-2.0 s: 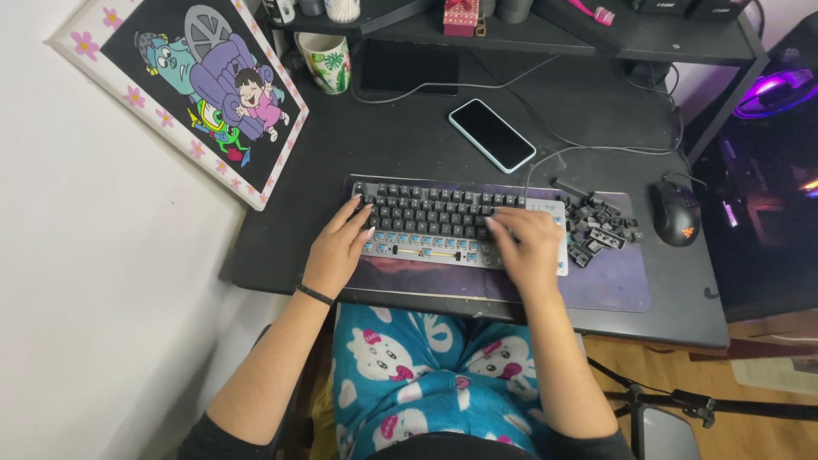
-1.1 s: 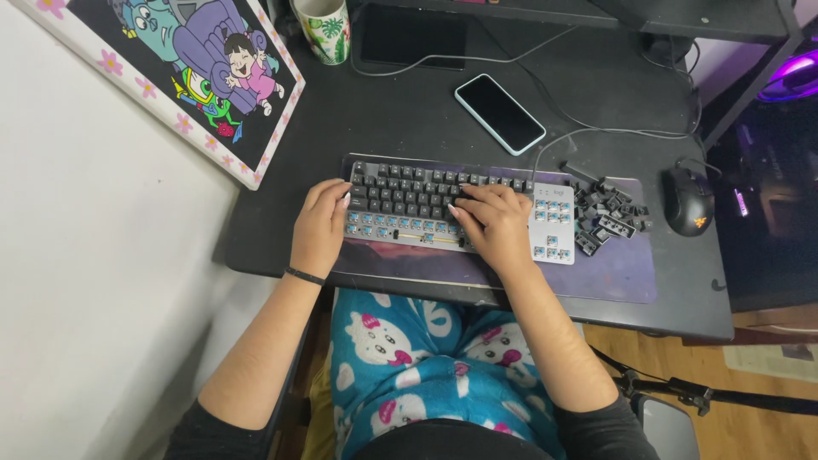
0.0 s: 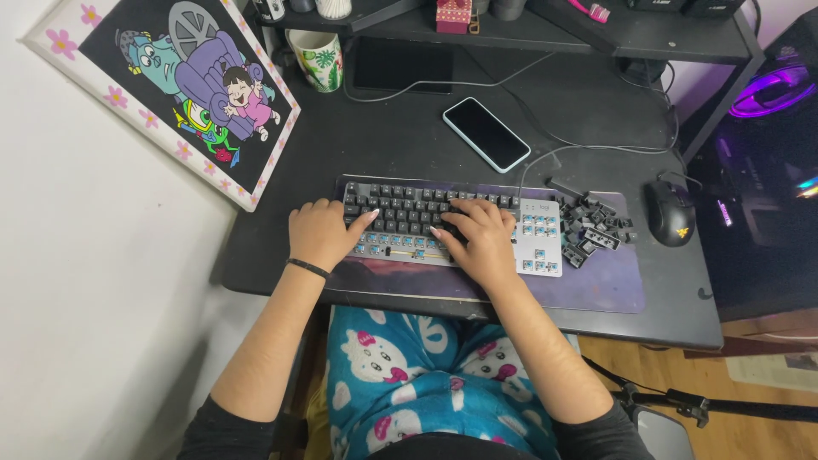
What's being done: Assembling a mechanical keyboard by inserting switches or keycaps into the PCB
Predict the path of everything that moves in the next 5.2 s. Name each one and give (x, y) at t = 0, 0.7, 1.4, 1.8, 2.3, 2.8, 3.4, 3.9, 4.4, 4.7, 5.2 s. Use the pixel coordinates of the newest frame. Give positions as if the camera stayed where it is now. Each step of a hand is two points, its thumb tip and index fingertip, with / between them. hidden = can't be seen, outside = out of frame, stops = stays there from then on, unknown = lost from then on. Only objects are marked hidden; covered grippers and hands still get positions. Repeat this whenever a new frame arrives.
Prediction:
left hand: (373, 213)/(340, 218) (371, 215)/(339, 233) (369, 213)/(339, 233) (369, 213)/(339, 232) (354, 211)/(338, 231) (373, 227)/(341, 232) (366, 231)/(342, 214) (360, 230)/(343, 220) (361, 224)/(342, 219) (356, 220)/(339, 213) (384, 212)/(375, 221)

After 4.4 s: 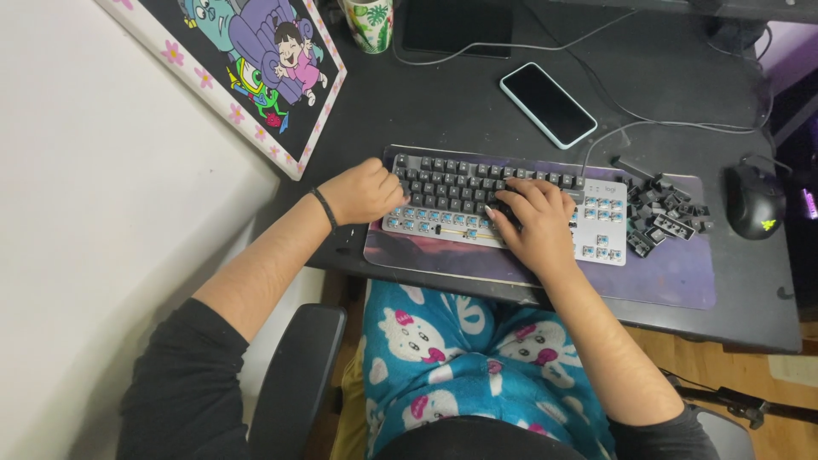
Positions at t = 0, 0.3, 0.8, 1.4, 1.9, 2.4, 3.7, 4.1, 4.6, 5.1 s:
wide black keycap: hidden hidden hidden (495, 222) (592, 200) (668, 207) hidden hidden hidden hidden
left hand: (409, 199)/(389, 193) (404, 196)/(386, 187) (436, 189)/(425, 198) (490, 220)/(478, 231) (465, 207)/(461, 206) (456, 198)/(455, 200) (408, 180)/(405, 177) (419, 202)/(413, 176) (422, 211)/(427, 169) (424, 206)/(430, 185)
right hand: (490, 211)/(498, 195) (489, 211)/(497, 195) (479, 222)/(496, 187) (478, 249)/(492, 201) (580, 206)/(599, 192) (660, 209)/(676, 200) (595, 199)/(599, 200) (453, 196)/(453, 184) (426, 224)/(432, 166) (428, 220)/(432, 167)

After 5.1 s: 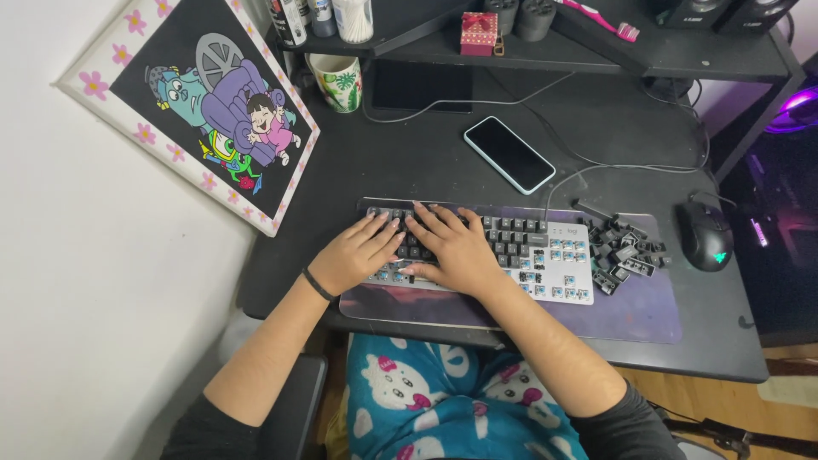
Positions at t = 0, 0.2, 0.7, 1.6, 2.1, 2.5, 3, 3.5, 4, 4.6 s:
small black keycap: hidden hidden hidden hidden (405, 230) (420, 241) (508, 202) (617, 219) (614, 222) hidden
left hand: (400, 256)/(405, 236) (400, 256)/(401, 238) (398, 256)/(400, 239) (388, 242)/(389, 229) (403, 238)/(401, 240) (418, 238)/(418, 244) (362, 220)/(362, 214) (358, 225)/(357, 241) (358, 225)/(356, 243) (439, 244)/(438, 240)
right hand: (404, 271)/(406, 219) (404, 272)/(406, 220) (404, 272)/(406, 220) (405, 273)/(407, 219) (409, 269)/(414, 225) (415, 261)/(420, 235) (507, 207)/(512, 196) (622, 226)/(620, 223) (617, 232)/(620, 223) (563, 197)/(568, 197)

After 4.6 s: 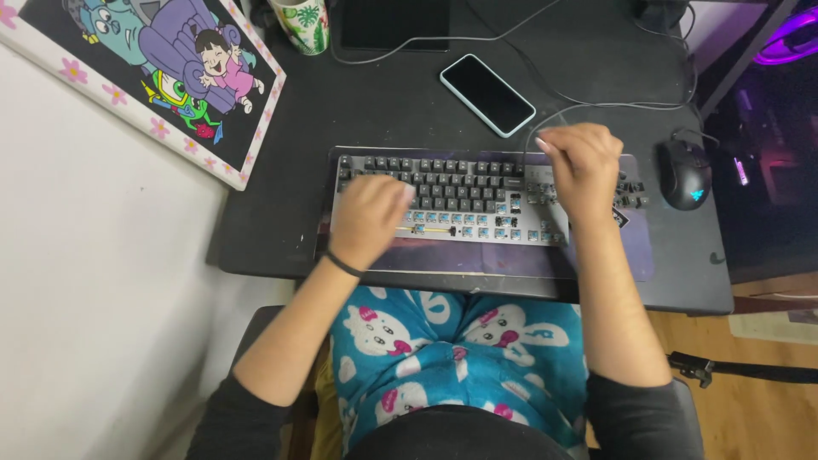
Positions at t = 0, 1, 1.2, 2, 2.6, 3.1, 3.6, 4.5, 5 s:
left hand: (410, 193)/(409, 188) (491, 209)/(496, 200) (491, 209)/(496, 197) (496, 216)/(492, 193) (497, 206)/(490, 204) (502, 206)/(492, 205) (497, 215)/(491, 198) (497, 214)/(493, 197) (500, 203)/(496, 199)
right hand: (536, 138)/(541, 138) (497, 244)/(511, 183) (496, 245)/(512, 183) (497, 245)/(512, 183) (499, 241)/(503, 198) (500, 241)/(503, 205) (500, 243)/(503, 199) stops

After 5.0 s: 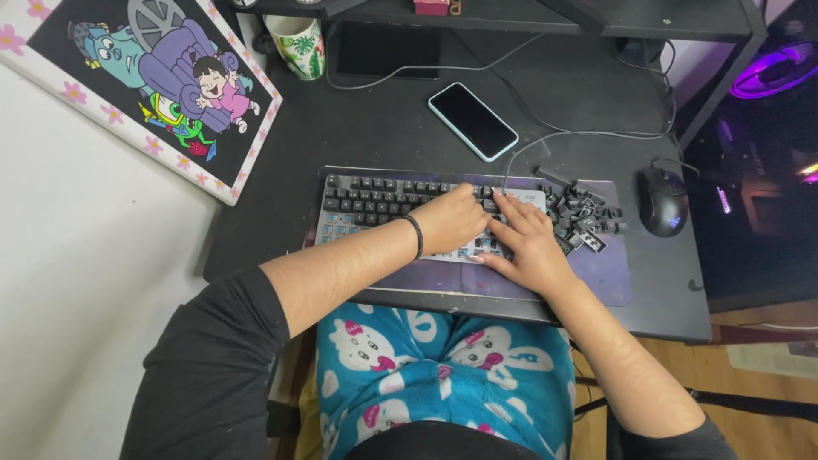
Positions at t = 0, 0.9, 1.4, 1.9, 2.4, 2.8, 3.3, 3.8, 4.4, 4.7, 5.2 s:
small black keycap: hidden hidden (482, 240) (496, 226) hidden hidden hidden hidden hidden hidden hidden
left hand: (479, 224)/(475, 220) (465, 209)/(460, 211) (476, 238)/(467, 241) (475, 234)/(469, 236) (440, 224)/(436, 226) (446, 232)/(440, 237) (446, 232)/(440, 239) (445, 231)/(439, 240) (426, 212)/(423, 215) stops
right hand: (474, 261)/(483, 220) (476, 259)/(483, 215) (469, 259)/(479, 226) (496, 234)/(498, 216) (574, 198)/(577, 204) (585, 195)/(590, 206) (576, 194)/(583, 196) (575, 194)/(578, 200) (455, 233)/(455, 211) (444, 242)/(446, 202) (441, 238)/(441, 200)

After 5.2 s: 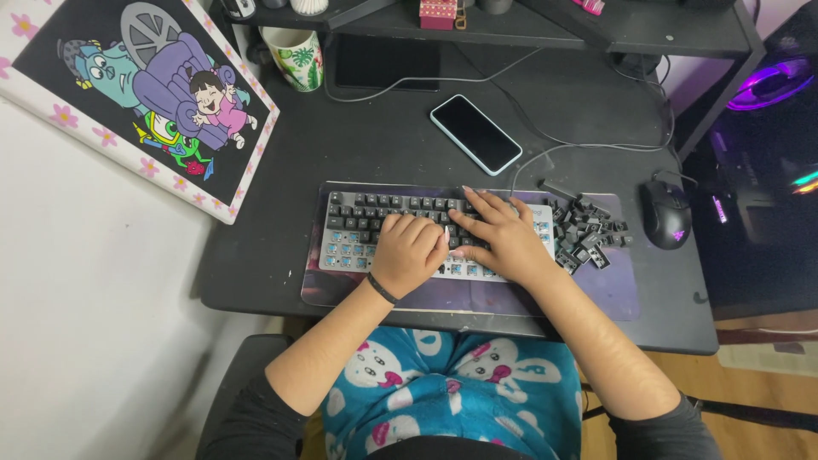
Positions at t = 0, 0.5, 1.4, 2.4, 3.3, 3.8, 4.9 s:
left hand: (443, 233)/(438, 238) (444, 233)/(439, 238) (444, 230)/(442, 231) (445, 232)/(442, 232) (497, 226)/(506, 208) (506, 225)/(510, 203) (507, 226)/(516, 205)
right hand: (453, 254)/(451, 215) (453, 249)/(451, 221) (507, 225)/(510, 200) (497, 224)/(492, 209) (545, 221)/(519, 221) (544, 233)/(512, 229) (536, 245)/(520, 220)

